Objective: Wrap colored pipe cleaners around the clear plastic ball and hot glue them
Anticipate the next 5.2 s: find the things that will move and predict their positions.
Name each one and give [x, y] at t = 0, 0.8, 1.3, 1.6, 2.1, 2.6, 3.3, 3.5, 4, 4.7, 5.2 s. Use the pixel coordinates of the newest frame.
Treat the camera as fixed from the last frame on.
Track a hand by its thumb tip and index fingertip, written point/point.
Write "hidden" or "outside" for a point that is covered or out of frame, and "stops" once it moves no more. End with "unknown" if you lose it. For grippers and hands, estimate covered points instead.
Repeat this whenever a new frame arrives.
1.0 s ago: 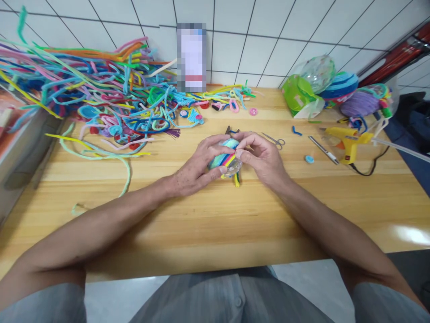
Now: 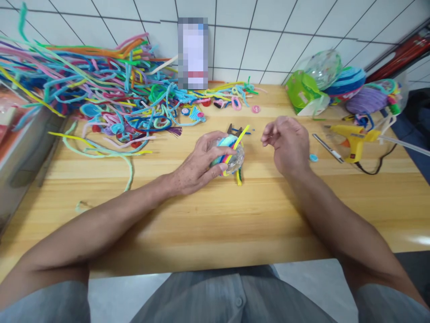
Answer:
yellow pipe cleaner: [237, 144] [235, 146] [232, 150] [228, 159] [229, 158] stops
left hand: [224, 167]/[237, 153] [225, 166]/[237, 152] [225, 166]/[235, 152] [222, 166]/[235, 152] [225, 167]/[234, 152] [225, 167]/[234, 153] [225, 167]/[234, 154] [225, 167]/[234, 153] [224, 168]/[234, 152] [227, 169]/[231, 138] [223, 164]/[231, 144]
right hand: [276, 113]/[274, 133] [222, 180]/[237, 145] [221, 177]/[229, 145] [224, 173]/[229, 145] [224, 173]/[228, 145] [223, 174]/[230, 145] [224, 174]/[229, 145] [228, 170]/[230, 146] [228, 171]/[230, 147] [228, 172]/[228, 149] [225, 175]/[225, 155]

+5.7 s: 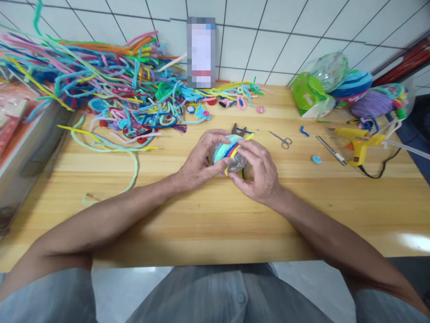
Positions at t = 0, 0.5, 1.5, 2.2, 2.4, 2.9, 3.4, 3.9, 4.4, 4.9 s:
left hand: [230, 162]/[231, 144] [230, 161]/[231, 146] [233, 163]/[230, 140] [233, 167]/[234, 138] [234, 167]/[236, 138] [232, 165]/[234, 139] [233, 166]/[233, 140] [234, 166]/[233, 140] [234, 165]/[234, 135] [232, 163]/[232, 140]

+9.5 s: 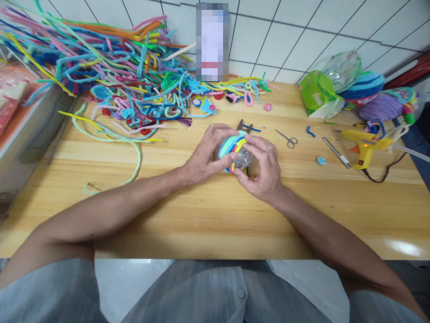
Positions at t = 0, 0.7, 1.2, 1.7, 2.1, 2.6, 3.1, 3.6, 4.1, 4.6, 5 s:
left hand: [237, 158]/[241, 136] [237, 157]/[240, 136] [237, 157]/[241, 136] [237, 157]/[240, 136] [237, 158]/[240, 136] [237, 158]/[240, 136] [237, 159]/[241, 136] [235, 159]/[244, 137] [233, 159]/[245, 146] stops
right hand: [233, 169]/[242, 144] [233, 171]/[242, 144] [233, 174]/[242, 145] [235, 175]/[244, 147] [255, 166]/[252, 161] [250, 165]/[254, 152] [241, 173]/[244, 138] [251, 162]/[251, 136] [252, 149]/[249, 135] [250, 144]/[245, 142] [250, 143]/[246, 144]

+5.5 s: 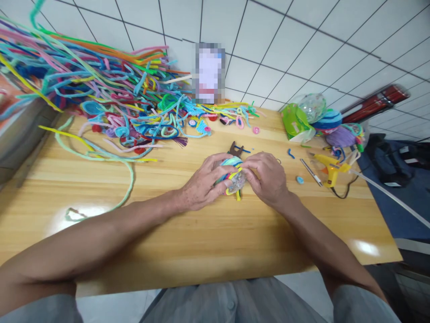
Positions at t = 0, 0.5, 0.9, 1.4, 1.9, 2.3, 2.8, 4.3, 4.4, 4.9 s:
left hand: [227, 183]/[239, 171] [228, 183]/[240, 171] [228, 183]/[239, 171] [229, 183]/[237, 170] [229, 182]/[237, 166] [230, 180]/[234, 162] [231, 179]/[234, 161] [227, 186]/[233, 177] stops
right hand: [241, 168]/[239, 168] [244, 168]/[239, 169] [244, 168]/[240, 171] [242, 176]/[238, 166] [240, 181]/[235, 165] [232, 186]/[235, 165] [230, 189]/[232, 169] [237, 183]/[240, 162] [248, 178]/[250, 158] [335, 197]/[338, 198]

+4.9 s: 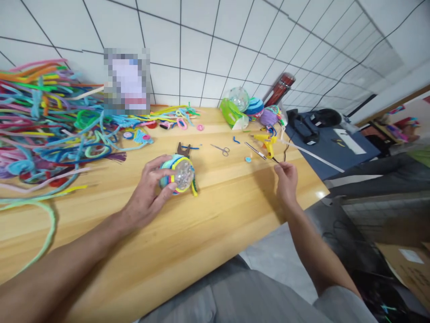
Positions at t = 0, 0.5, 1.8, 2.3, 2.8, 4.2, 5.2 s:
yellow hot glue gun: [267, 143] [265, 136] [214, 164] [214, 166] [214, 166] hidden [273, 146]
right hand: [274, 164]/[277, 165] [260, 138]/[261, 141] [209, 174]/[213, 180] [208, 175]/[214, 182] [208, 175]/[217, 180] unknown

